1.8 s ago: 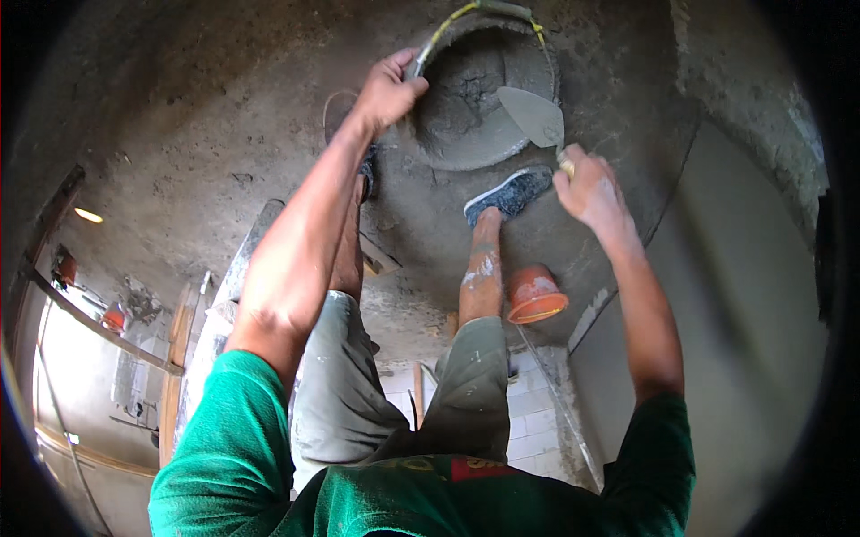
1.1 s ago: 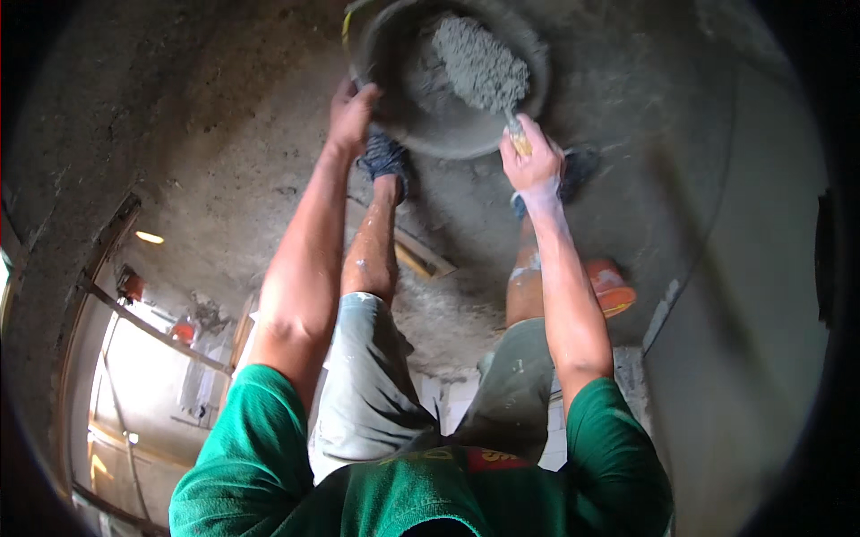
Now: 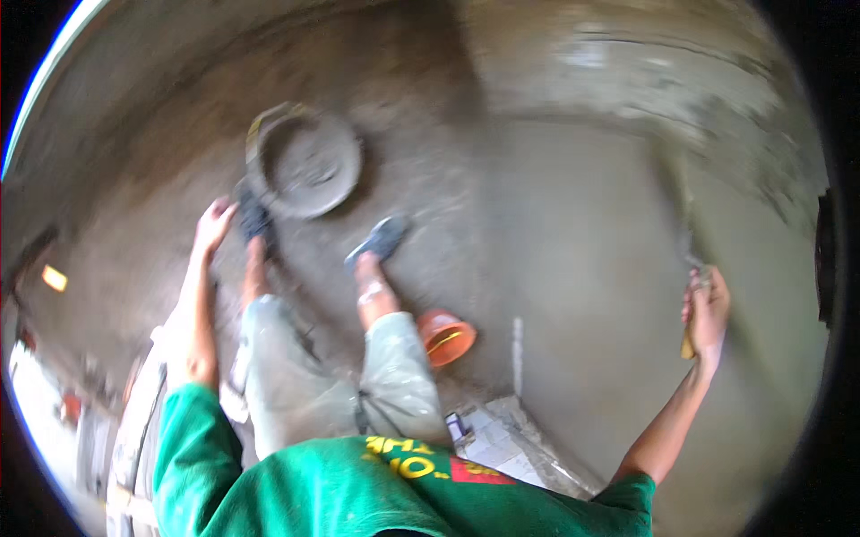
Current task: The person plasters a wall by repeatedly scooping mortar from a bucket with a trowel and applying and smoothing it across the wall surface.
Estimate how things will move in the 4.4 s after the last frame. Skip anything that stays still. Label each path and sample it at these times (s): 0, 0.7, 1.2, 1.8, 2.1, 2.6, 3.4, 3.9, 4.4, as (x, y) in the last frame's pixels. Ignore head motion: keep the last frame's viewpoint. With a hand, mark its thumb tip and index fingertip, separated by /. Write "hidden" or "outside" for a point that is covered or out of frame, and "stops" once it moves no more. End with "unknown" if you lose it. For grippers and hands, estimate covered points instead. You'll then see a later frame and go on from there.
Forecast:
mortar-coated bucket with yellow handle: (305, 161) (276, 163) (310, 147) (322, 160) (326, 156) (320, 153) (342, 149) (342, 192) (337, 481)
steel trowel with wooden handle: (689, 242) (352, 188) (342, 167) (640, 152) (644, 219) (352, 190) (369, 182) (634, 192) (546, 295)
left hand: (234, 207)/(228, 199) (294, 149)/(299, 150) (283, 141)/(280, 142) (269, 180)/(261, 175) (267, 175)/(268, 174) (317, 198)/(314, 175) (287, 181)/(275, 183) (273, 219)/(267, 209) (213, 302)/(193, 271)
right hand: (695, 272)/(692, 278) (353, 198)/(356, 194) (354, 194)/(360, 183) (667, 180)/(659, 182) (648, 239)/(646, 238) (360, 204)/(362, 200) (377, 206)/(386, 197) (651, 216)/(647, 218) (550, 358)/(564, 339)

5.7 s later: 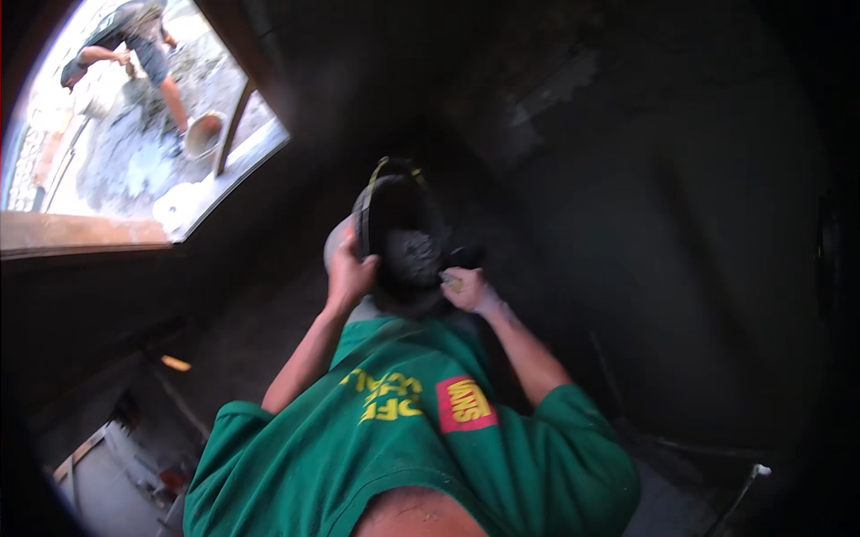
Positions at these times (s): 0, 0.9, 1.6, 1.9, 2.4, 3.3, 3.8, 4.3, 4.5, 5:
mortar-coated bucket with yellow handle: (392, 244) (436, 207) (394, 230) (382, 228) (402, 193) (402, 215) (380, 225) (368, 207) (381, 196) (398, 176)
steel trowel with wooden handle: (425, 263) (526, 163) (442, 241) (408, 272) (489, 147) hidden hidden (397, 213) (442, 139) (636, 45)
left hand: (373, 256)/(368, 232) (410, 222)/(412, 195) (379, 228)/(384, 211) (362, 233)/(366, 203) (377, 217)/(369, 188) (384, 220)/(397, 184) (368, 229)/(385, 194) (350, 222)/(332, 183) (359, 217)/(343, 188) (380, 197)/(365, 171)
right hand: (445, 286)/(446, 274) (556, 191)/(556, 176) (418, 269)/(419, 268) (411, 281)/(409, 272) (537, 164)/(537, 159) (412, 237)/(412, 236) (407, 272)/(409, 268) (424, 234)/(426, 220) (483, 153)/(484, 139) (621, 37)/(622, 40)

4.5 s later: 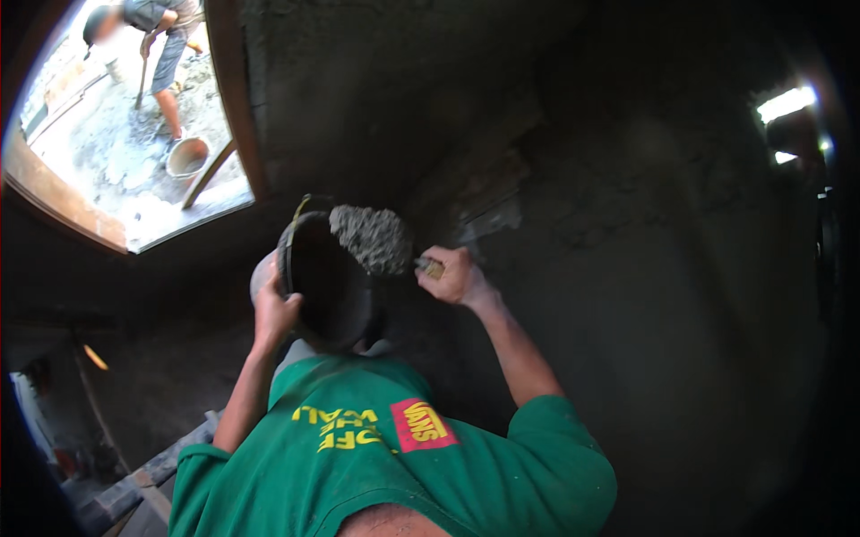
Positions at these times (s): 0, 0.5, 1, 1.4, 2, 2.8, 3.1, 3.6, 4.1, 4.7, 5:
mortar-coated bucket with yellow handle: (320, 285) (340, 270) (324, 285) (311, 310) (283, 274) (239, 345) (238, 380) (246, 390) (216, 394) (225, 362) (231, 343)
steel trowel with wooden handle: (387, 248) (604, 181) (519, 212) (430, 244) (311, 289) (596, 108) (546, 116) (612, 99) (591, 87) (637, 97) (712, 130)
left hand: (295, 298)/(288, 266) (318, 286)/(312, 256) (307, 286)/(326, 259) (295, 306)/(315, 290) (266, 294)/(255, 249) (230, 378)/(225, 380) (231, 406)/(224, 407) (243, 416)/(244, 419) (227, 432)/(227, 438) (156, 299)/(151, 300) (191, 321)/(184, 320)
right hand: (421, 270)/(426, 257) (591, 173)/(593, 175) (332, 311)/(333, 314) (345, 332)/(348, 330) (328, 316)/(335, 300) (590, 106)/(595, 108) (548, 122)/(553, 124) (635, 116)/(642, 115) (577, 93)/(575, 100) (635, 102)/(636, 111) (717, 147)/(724, 155)

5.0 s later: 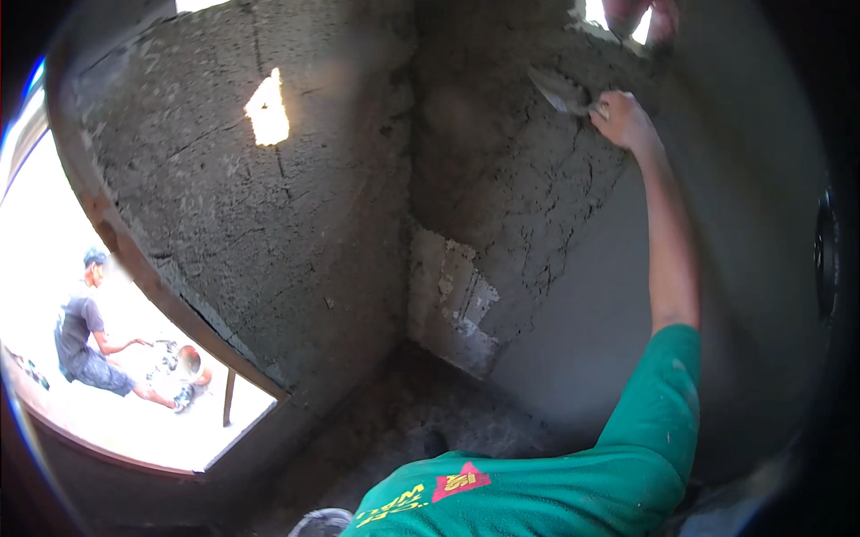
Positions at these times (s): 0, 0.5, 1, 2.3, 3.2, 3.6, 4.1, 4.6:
mortar-coated bucket with yellow handle: (322, 526) (276, 531) (303, 524) (569, 501) (517, 519) (433, 529) (373, 506) (405, 477)
steel trowel with wooden handle: (570, 98) (389, 87) (510, 457) hidden hidden hidden (425, 495) (564, 318)
left hand: (277, 522)/(271, 523) outside outside/(266, 536) (542, 499)/(549, 487) (511, 504)/(528, 486) (433, 514)/(443, 497) (367, 506)/(354, 481) (375, 488)/(357, 466)
right hand: (586, 109)/(597, 107) (429, 86)/(427, 96) (502, 461)/(503, 466) (537, 514)/(539, 507) (539, 503)/(537, 495) (449, 521)/(451, 516) (451, 505)/(448, 492) (592, 322)/(597, 320)

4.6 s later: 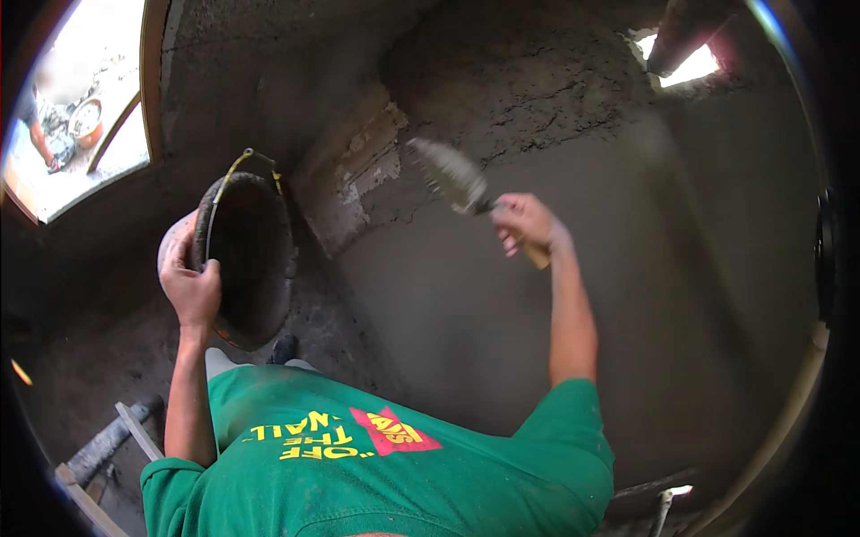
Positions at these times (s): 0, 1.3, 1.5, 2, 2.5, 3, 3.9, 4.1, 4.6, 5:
mortar-coated bucket with yellow handle: (236, 260) (216, 301) (212, 300) (182, 326) (140, 369) (125, 355) (318, 305) (368, 340) (376, 353) (381, 348)
steel trowel with wooden handle: (470, 195) (571, 138) (568, 117) (472, 158) (572, 152) (571, 86) (325, 375) (348, 349) (335, 391) (362, 341)
left hand: (200, 260)/(198, 221) (177, 306)/(171, 277) (174, 307)/(168, 279) (141, 342)/(129, 321) (116, 394)/(104, 391) (98, 372)/(89, 373) (285, 287)/(278, 276) (334, 323)/(333, 314) (351, 345)/(351, 338) (352, 342)/(353, 334)
right hand: (493, 213)/(496, 218) (598, 164)/(606, 166) (585, 150)/(580, 155) (484, 167)/(489, 173) (588, 166)/(595, 170) (592, 121)/(588, 129) (332, 393)/(327, 389) (345, 353)/(343, 349) (341, 400)/(336, 384) (354, 365)/(349, 365)

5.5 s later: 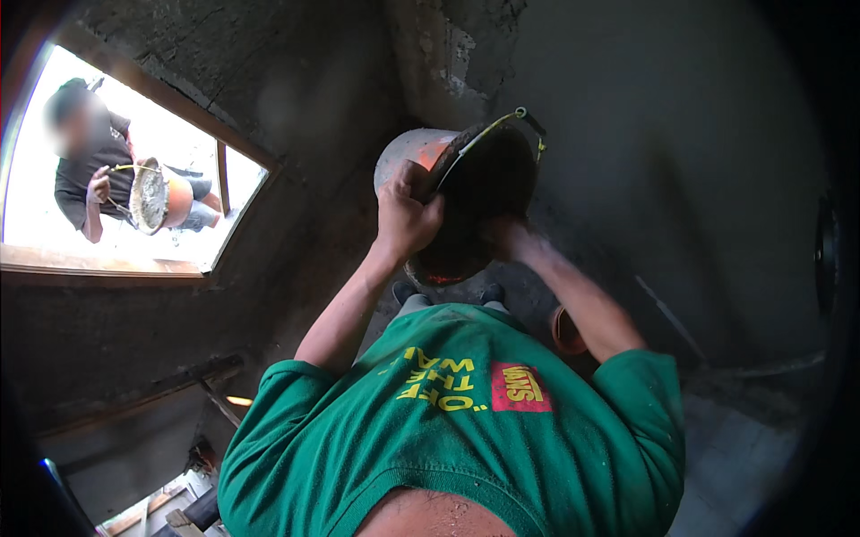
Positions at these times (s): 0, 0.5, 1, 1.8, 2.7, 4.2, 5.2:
mortar-coated bucket with yellow handle: (460, 199) (363, 143) (356, 169) (332, 252) (334, 248) (307, 284) (557, 207)
steel trowel with wooden handle: (470, 185) (415, 161) hidden outside outside outside (591, 258)
left hand: (431, 194)/(423, 183) (335, 155)/(325, 155) (331, 193)/(319, 179) (305, 281)/(297, 283) (307, 279)/(299, 282) (286, 306)/(278, 308) (511, 187)/(508, 185)
right hand: (485, 241)/(486, 232) (455, 179)/(456, 159) unknown

